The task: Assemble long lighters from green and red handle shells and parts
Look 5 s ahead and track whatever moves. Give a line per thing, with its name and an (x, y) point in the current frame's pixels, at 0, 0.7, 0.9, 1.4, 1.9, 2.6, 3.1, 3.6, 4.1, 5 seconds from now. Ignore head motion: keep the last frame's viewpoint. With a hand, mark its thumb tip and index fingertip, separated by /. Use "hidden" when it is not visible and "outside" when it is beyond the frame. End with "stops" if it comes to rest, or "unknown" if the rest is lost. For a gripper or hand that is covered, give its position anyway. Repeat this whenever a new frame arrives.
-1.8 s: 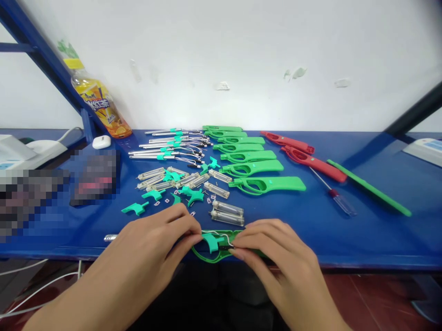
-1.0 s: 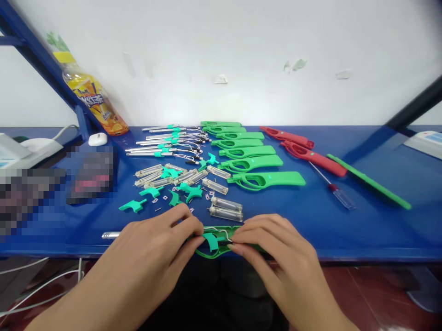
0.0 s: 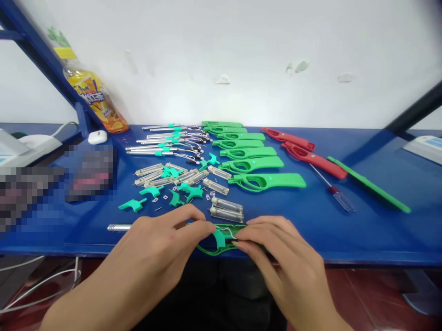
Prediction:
metal lighter nozzle tube with wires: (122, 227) (115, 226) (138, 224) (182, 222) (177, 225) (176, 225) (176, 225) (177, 223) (174, 225) (178, 223)
teal lighter trigger: (220, 238) (218, 236) (216, 237) (215, 235) (214, 235) (213, 235) (212, 235) (207, 236) stops
green handle shell, cover half: (369, 184) (369, 184) (369, 184) (369, 184) (369, 184) (369, 184) (369, 184) (369, 184) (369, 184) (405, 186)
left hand: (193, 231)/(214, 235) (194, 224)/(219, 213) (189, 224)/(209, 223) (188, 220)/(202, 220) (178, 221)/(188, 230) (179, 224)/(186, 237) (178, 222)/(184, 234) (176, 219)/(184, 231) (178, 218)/(185, 230) (179, 220)/(182, 232)
right hand: (241, 239)/(236, 243) (238, 239)/(233, 244) (237, 239)/(234, 244) (238, 240)/(234, 245) (240, 238)/(235, 243) (237, 241)/(234, 246) (234, 238)/(230, 244) (318, 216)/(299, 202) unknown

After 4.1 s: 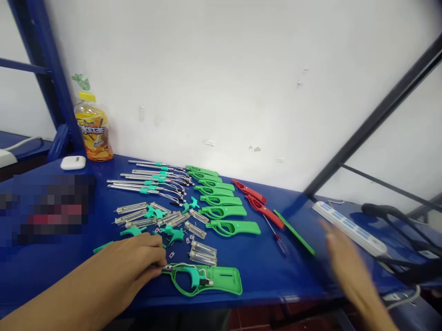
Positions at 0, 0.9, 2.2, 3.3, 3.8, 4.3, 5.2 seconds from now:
metal lighter nozzle tube with wires: (166, 268) (170, 266) (148, 271) stops
green handle shell, cover half: (294, 232) (311, 237) (310, 242) stops
clear plastic gas tank: (204, 249) (204, 249) (207, 244) (196, 225) (191, 224) (189, 227) (179, 242)
left hand: (159, 264)/(163, 278) (160, 265)/(160, 281) (171, 249)/(176, 253) (170, 221)/(181, 222) (165, 218)/(174, 224) (165, 221)/(174, 224) (150, 232)/(137, 259)

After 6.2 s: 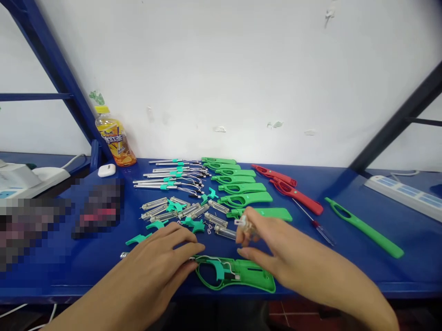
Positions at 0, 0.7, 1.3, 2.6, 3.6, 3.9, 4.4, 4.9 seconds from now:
green handle shell, open half: (237, 274) (230, 273) (230, 275) (230, 262) stops
metal lighter nozzle tube with wires: (125, 256) (133, 256) (137, 255) (131, 255) (129, 257) (125, 258) (130, 260) (133, 257)
teal lighter trigger: (219, 269) (217, 268) (219, 269) (214, 262) stops
clear plastic gas tank: (247, 225) (227, 241) (227, 245) (223, 249) (231, 282) (232, 277) (246, 266) (246, 234)
left hand: (194, 259)/(208, 252) (205, 267)/(214, 266) (182, 267)/(212, 260) (190, 252)/(201, 266) (189, 251)/(204, 261) (192, 250)/(201, 261) (213, 240)/(225, 235) (214, 238)/(224, 233)
right hand: (242, 247)/(246, 243) (236, 263)/(226, 252) (239, 256)/(221, 253) (236, 249)/(228, 258) (230, 241)/(229, 267) (236, 248)/(232, 272) (235, 237)/(243, 263) (240, 235)/(239, 236)

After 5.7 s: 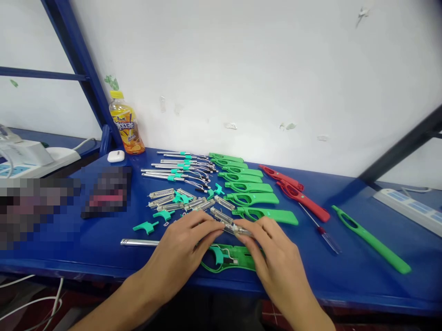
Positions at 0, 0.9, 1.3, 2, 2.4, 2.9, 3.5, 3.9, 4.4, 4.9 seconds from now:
metal lighter nozzle tube with wires: (142, 243) (143, 243) (143, 242) (142, 244) (142, 243) (141, 243) (146, 240) (146, 239) (137, 238) (130, 237)
clear plastic gas tank: (241, 231) (237, 236) (237, 236) (235, 237) (236, 235) (234, 239) (235, 237) (244, 237) (245, 241) (242, 241)
left hand: (219, 228)/(227, 227) (221, 232)/(229, 233) (221, 233)/(228, 234) (221, 232)/(228, 237) (221, 232)/(227, 232) (219, 233)/(225, 240) (216, 229)/(222, 237) (215, 227)/(224, 229) (202, 242)/(211, 242) (184, 238)/(198, 252)
right hand: (243, 233)/(233, 222) (243, 239)/(231, 231) (243, 241)/(231, 232) (241, 241)/(229, 234) (244, 237)/(233, 231) (240, 243)/(230, 235) (239, 240)/(229, 230) (242, 238)/(236, 229) (250, 240)/(245, 241) (244, 239)/(240, 241)

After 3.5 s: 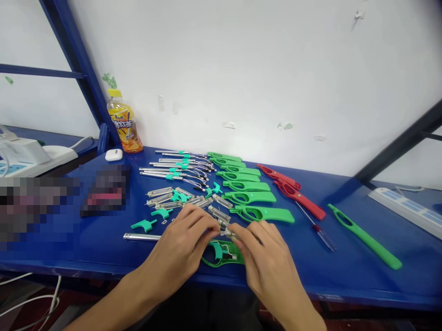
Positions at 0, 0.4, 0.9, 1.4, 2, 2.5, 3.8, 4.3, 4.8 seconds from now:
metal lighter nozzle tube with wires: (144, 237) (144, 236) (135, 236) (128, 234) (133, 233) (137, 234) (141, 240) stops
clear plastic gas tank: (232, 234) (241, 234) (242, 237) (239, 238) (239, 242) (239, 243) (238, 248) (243, 249) (241, 251)
left hand: (213, 227)/(219, 234) (212, 225)/(221, 227) (199, 239)/(208, 239) (181, 236)/(196, 249) (189, 243)/(209, 245) (190, 240)/(209, 242) (178, 250)/(215, 249) stops
right hand: (236, 237)/(226, 227) (238, 235)/(233, 226) (247, 236)/(242, 238) (241, 236)/(237, 238) (246, 238)/(237, 240) (245, 238)/(235, 239) (247, 240)/(235, 249) (245, 254)/(232, 242) (248, 249)/(232, 249)

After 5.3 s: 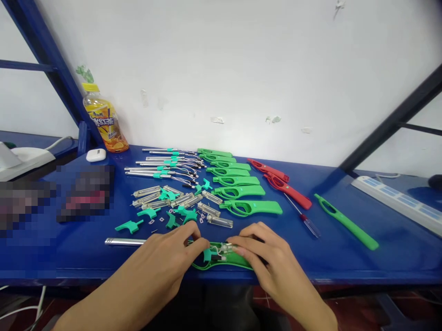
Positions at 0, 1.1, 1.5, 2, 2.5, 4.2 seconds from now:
green handle shell, open half: (227, 256) (226, 255) (226, 256) (226, 256) (224, 256) (219, 261)
metal lighter nozzle tube with wires: (128, 242) (130, 242) (129, 242) (129, 242) (130, 242) (106, 241)
green handle shell, cover half: (347, 222) (347, 222) (347, 222) (347, 222) (347, 222) (215, 252)
left hand: (174, 253)/(206, 249) (176, 258)/(219, 248) (169, 257)/(217, 248) (167, 261)/(215, 251) (169, 258)/(215, 250) (178, 245)/(187, 248)
right hand: (238, 245)/(220, 242) (238, 248)/(223, 248) (237, 247)/(223, 247) (236, 248)/(222, 248) (255, 237)/(244, 229) (245, 269)/(230, 253)

